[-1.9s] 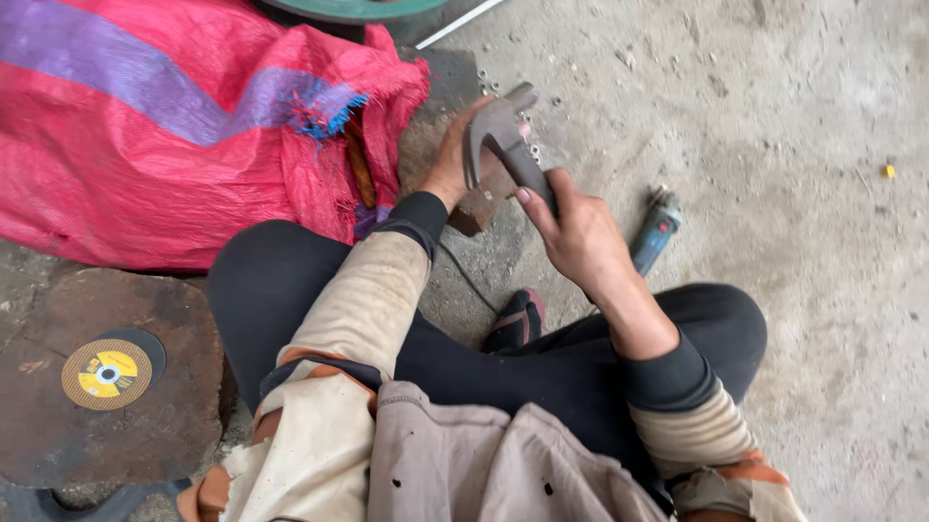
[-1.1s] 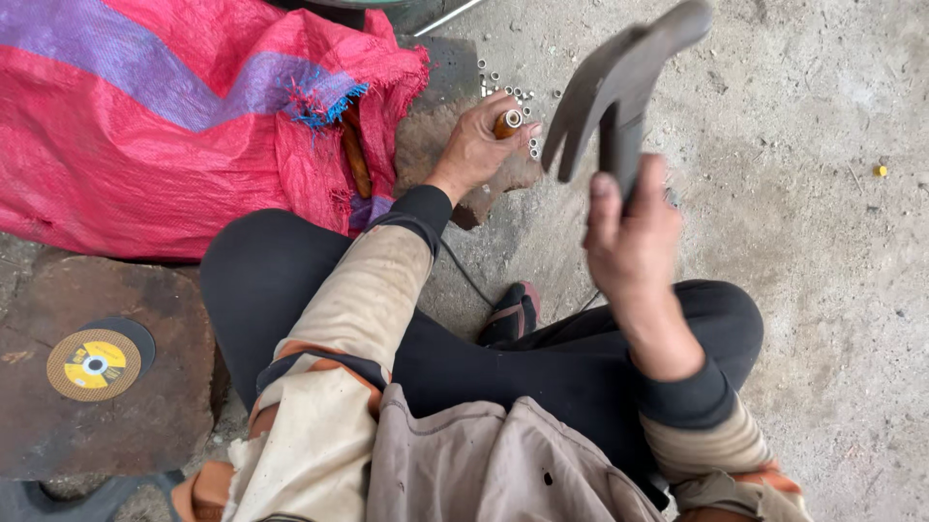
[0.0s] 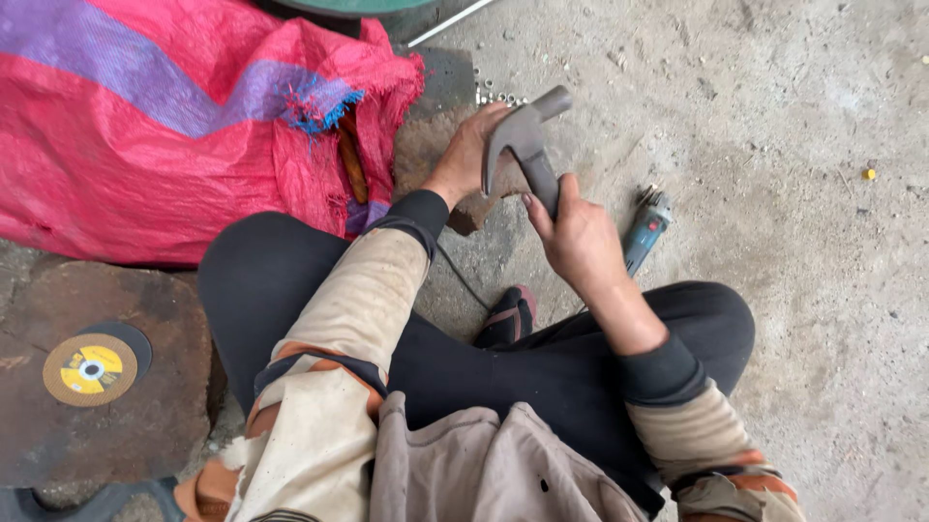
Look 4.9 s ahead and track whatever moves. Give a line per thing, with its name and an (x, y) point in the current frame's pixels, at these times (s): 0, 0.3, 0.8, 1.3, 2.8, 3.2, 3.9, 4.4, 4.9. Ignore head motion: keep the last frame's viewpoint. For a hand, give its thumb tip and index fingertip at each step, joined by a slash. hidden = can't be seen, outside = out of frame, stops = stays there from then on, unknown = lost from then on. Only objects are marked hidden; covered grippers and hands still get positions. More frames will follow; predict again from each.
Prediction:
claw hammer: (539, 174) (578, 162) (577, 166) (549, 177) (584, 167) (606, 152) (577, 157) (580, 154) (636, 170)
left hand: (527, 151)/(528, 121) (524, 137)/(510, 120) (534, 130)/(525, 116) (526, 144)/(534, 123) (515, 134)/(497, 101) (518, 135)/(515, 112) (515, 137)/(515, 121) (512, 133)/(515, 116) (535, 97)/(516, 80)
right hand: (524, 196)/(562, 194) (565, 182)/(577, 197) (563, 181)/(569, 194) (538, 186)/(563, 191) (560, 176)/(572, 195) (585, 169)/(591, 183) (554, 171)/(576, 171) (549, 163)/(575, 164) (607, 154)/(594, 186)

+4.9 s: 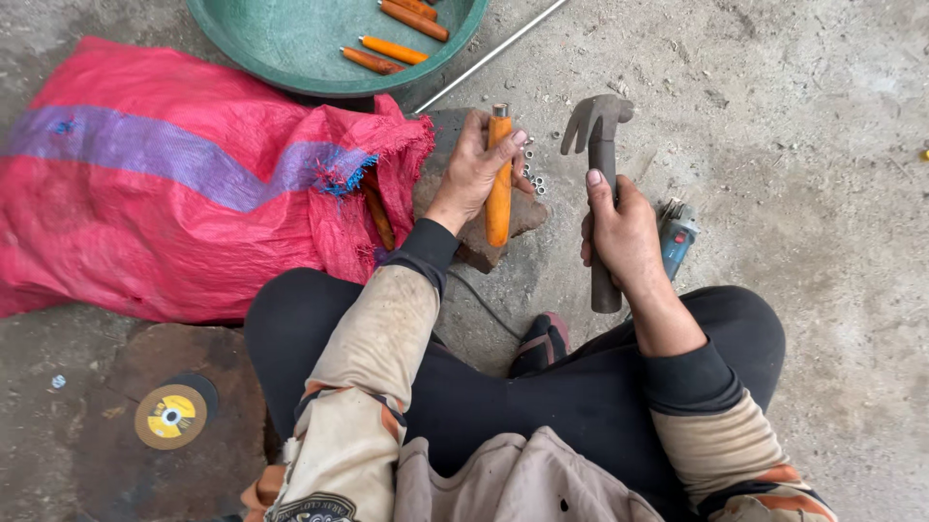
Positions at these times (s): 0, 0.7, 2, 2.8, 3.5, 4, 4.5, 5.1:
claw hammer: (602, 181) (570, 189) (556, 302) (534, 229) stops
orange wooden handle with metal ferrule: (499, 177) (505, 173) (411, 222) (416, 261) (394, 292) (402, 277) (423, 208) (416, 303)
rusty jagged metal slab: (476, 212) (476, 212) (476, 212) (480, 238) (498, 291) stops
dark rectangular block: (447, 138) (447, 138) (447, 138) (447, 138) (447, 138) (467, 160) (485, 133) (572, 135)
left hand: (519, 135)/(503, 123) (531, 178)/(530, 166) (435, 206)/(426, 201) (432, 251)/(423, 256) (406, 277)/(400, 282) (408, 253)/(404, 262) (444, 183)/(434, 201) (442, 286)/(430, 295)
right hand: (590, 171)/(588, 202) (559, 200)/(575, 213) (554, 224)/(552, 224) (546, 256)/(523, 254) (468, 239)/(480, 244) (458, 211)/(475, 228) (489, 180)/(477, 211) (592, 136)/(585, 160)

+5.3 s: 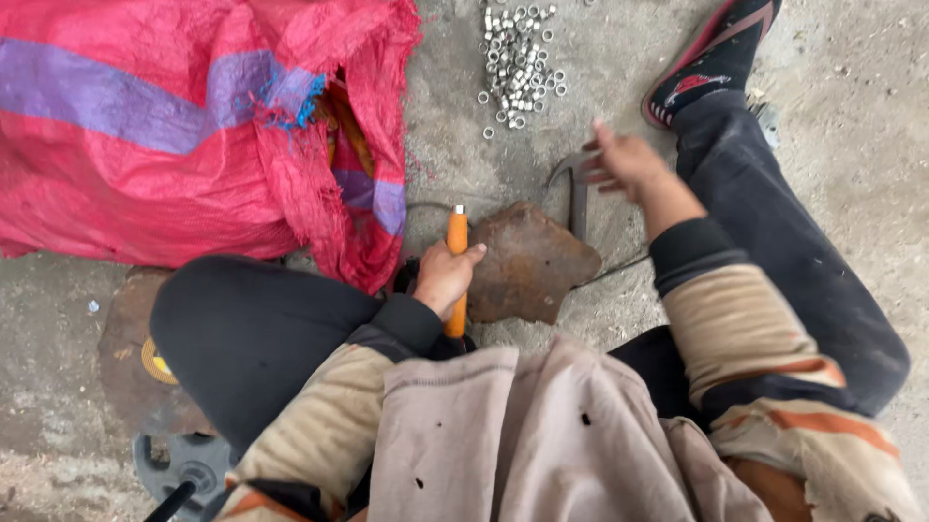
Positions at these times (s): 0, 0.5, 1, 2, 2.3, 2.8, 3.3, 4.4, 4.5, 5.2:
claw hammer: (579, 206) (579, 206) (579, 206) (589, 196) (527, 173) (516, 198) (387, 188) (424, 126) (453, 132) (508, 151)
orange wooden handle with metal ferrule: (456, 273) (461, 247) (372, 189) (388, 140) (408, 97) (454, 108) (463, 93) (451, 85) (462, 85) (426, 85)
rusty jagged metal slab: (523, 264) (531, 233) (434, 135) (442, 112) stops
left hand: (484, 244)/(471, 252) (483, 222)/(473, 224) (386, 157)/(377, 160) (412, 132)/(393, 138) (447, 97)/(433, 94) (482, 108)/(474, 98) (487, 90)/(481, 83) (477, 87)/(473, 68) (478, 88)/(475, 63) (436, 56)/(439, 37)
right hand: (602, 124)/(588, 153) (596, 178)/(578, 182) (478, 53)/(461, 65) (575, 160)/(580, 175) (555, 150)/(566, 159) (503, 228)/(546, 224) (458, 158)/(516, 151) (480, 148)/(527, 143) (486, 147)/(538, 134) (554, 84)/(572, 112)

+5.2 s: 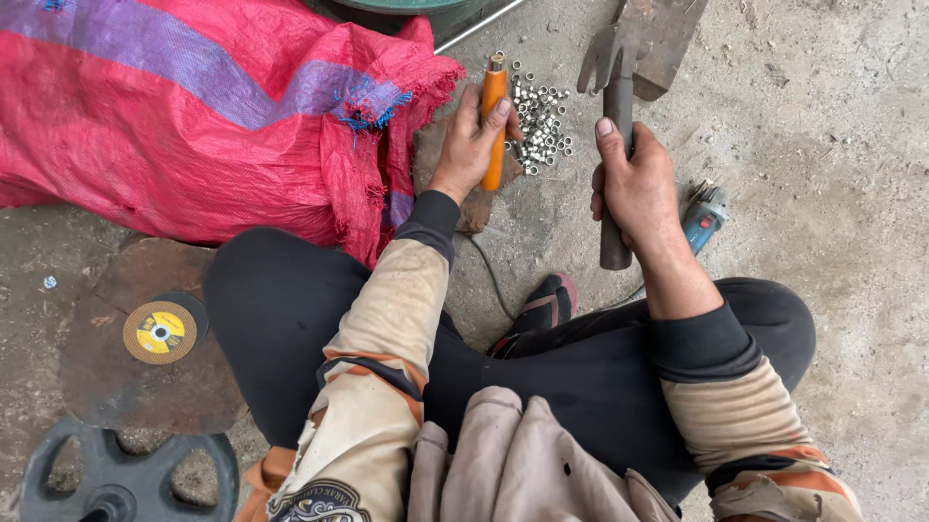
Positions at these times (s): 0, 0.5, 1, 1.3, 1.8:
claw hammer: (617, 128) (576, 147) (535, 173) (547, 154) (624, 127)
left hand: (511, 105)/(506, 97) (525, 142)/(512, 140) (516, 148)/(518, 127) (516, 152)/(513, 124) (532, 106)/(517, 94)
right hand: (603, 125)/(603, 150) (561, 157)/(581, 170) (519, 180)/(553, 179) (527, 178)/(559, 170) (609, 118)/(603, 142)

